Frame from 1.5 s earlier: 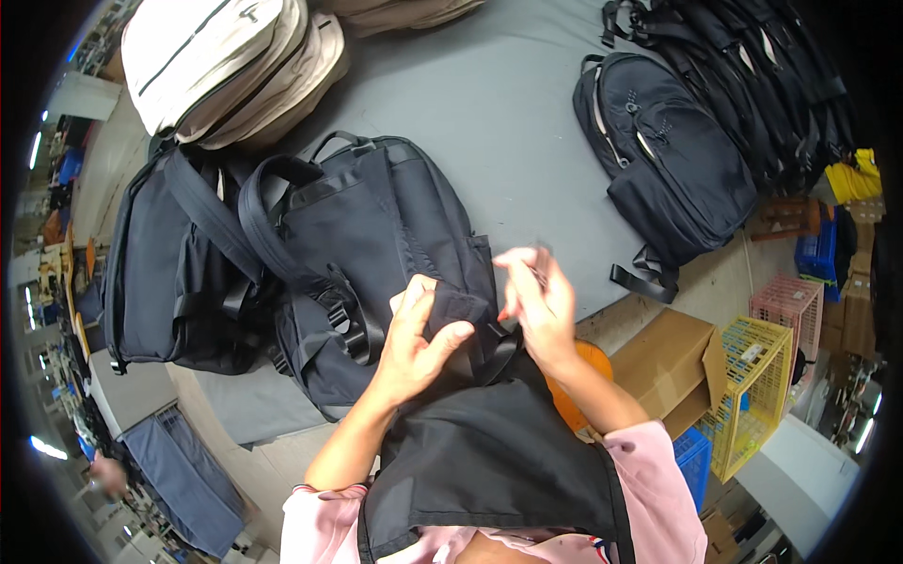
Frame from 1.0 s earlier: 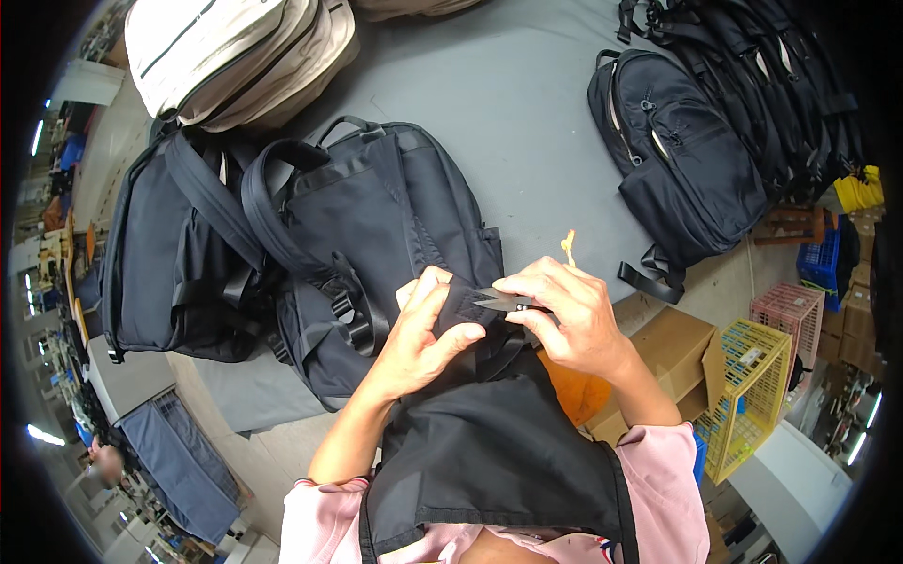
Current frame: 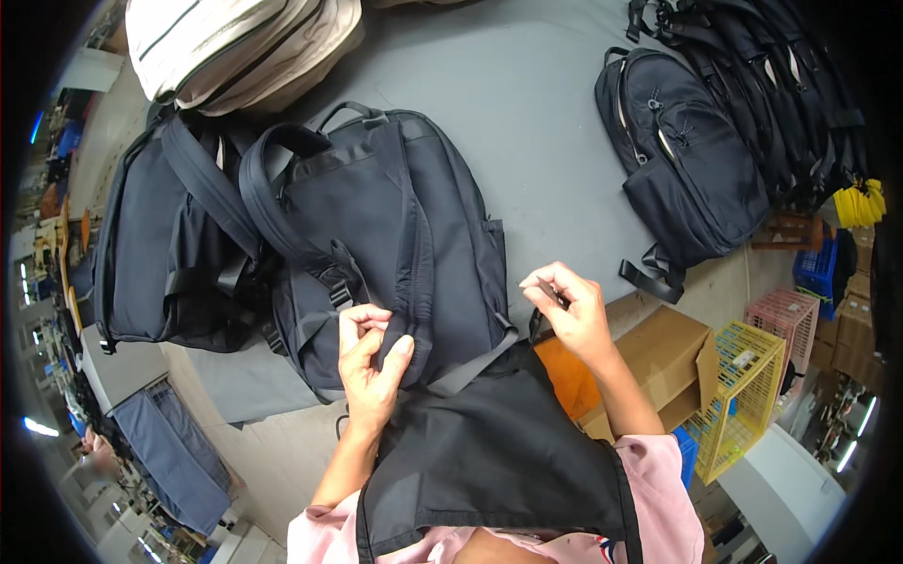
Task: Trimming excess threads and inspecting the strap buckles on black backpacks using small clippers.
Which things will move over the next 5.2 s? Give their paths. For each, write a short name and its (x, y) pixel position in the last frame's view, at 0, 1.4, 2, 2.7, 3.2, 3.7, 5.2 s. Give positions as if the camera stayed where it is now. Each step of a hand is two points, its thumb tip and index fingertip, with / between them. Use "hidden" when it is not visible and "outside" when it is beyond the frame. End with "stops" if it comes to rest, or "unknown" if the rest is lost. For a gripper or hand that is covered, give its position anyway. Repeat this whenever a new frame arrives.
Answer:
small thread clippers: (550, 293) (524, 327) (505, 286) (494, 319) (494, 317) (509, 318) (570, 336)
left hand: (411, 344)/(403, 344) (466, 310)/(463, 305) (457, 327)/(446, 330) (468, 317)/(453, 320) (471, 318)/(453, 319) (468, 314)/(454, 318) (510, 292)/(509, 282)
right hand: (526, 288)/(531, 283) (506, 324)/(507, 328) (481, 292)/(496, 282) (499, 328)/(500, 307) (495, 325)/(498, 308) (505, 324)/(506, 307) (543, 326)/(530, 336)

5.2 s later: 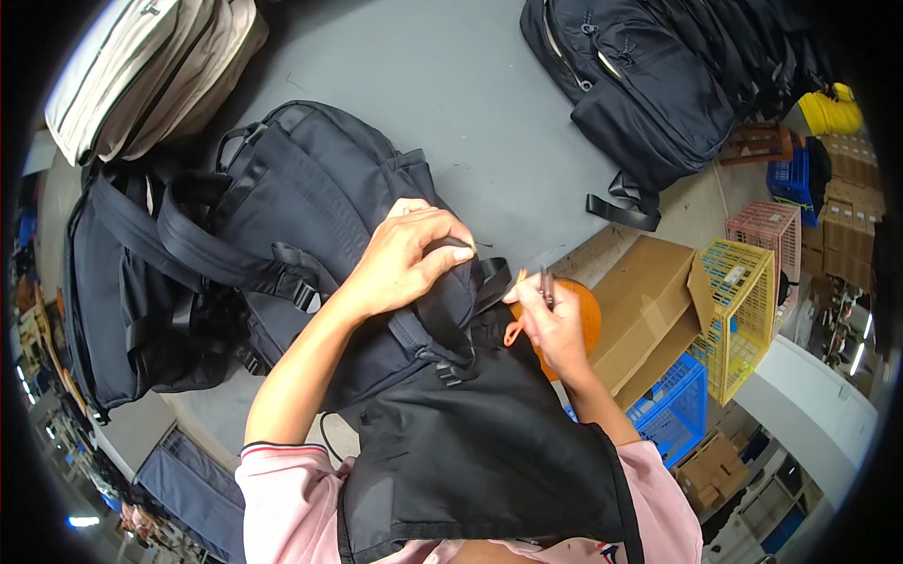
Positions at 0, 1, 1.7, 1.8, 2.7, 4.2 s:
small thread clippers: (546, 288) (511, 327) (519, 240) (518, 244) (540, 238) (520, 255)
left hand: (466, 255)/(464, 244) (488, 252)/(498, 257) (474, 235)/(484, 230) (473, 236)/(485, 231) (451, 228)/(469, 247) (450, 240)/(465, 240)
right hand: (514, 283)/(503, 297) (472, 335)/(486, 324) (507, 249)/(523, 222) (510, 251)/(523, 226) (517, 245)/(529, 220) (518, 258)/(520, 239)

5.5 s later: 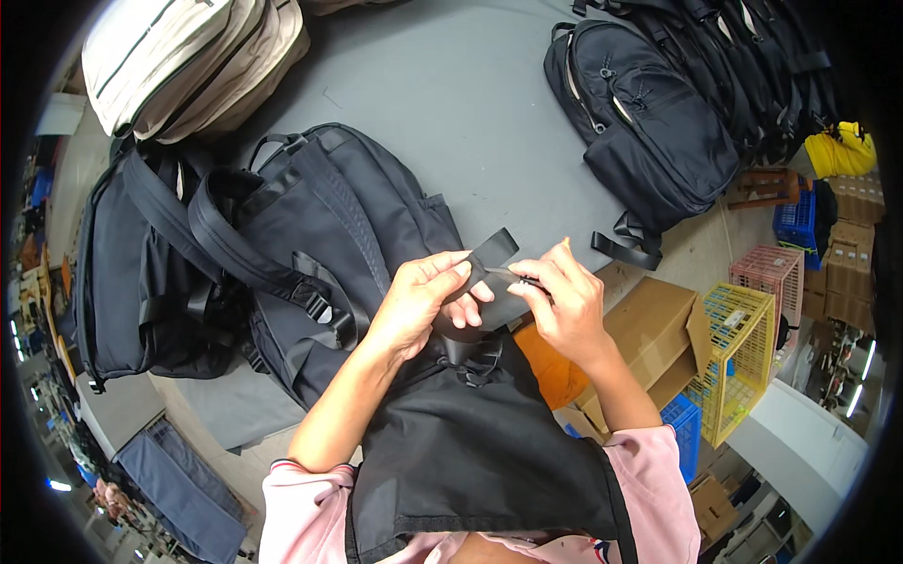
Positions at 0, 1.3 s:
black backpack: (347, 261) (330, 267)
small thread clippers: (521, 279) (523, 297)
left hand: (466, 263)/(482, 266) (268, 262)/(207, 241)
right hand: (518, 284)/(523, 271) (492, 285)/(495, 272)

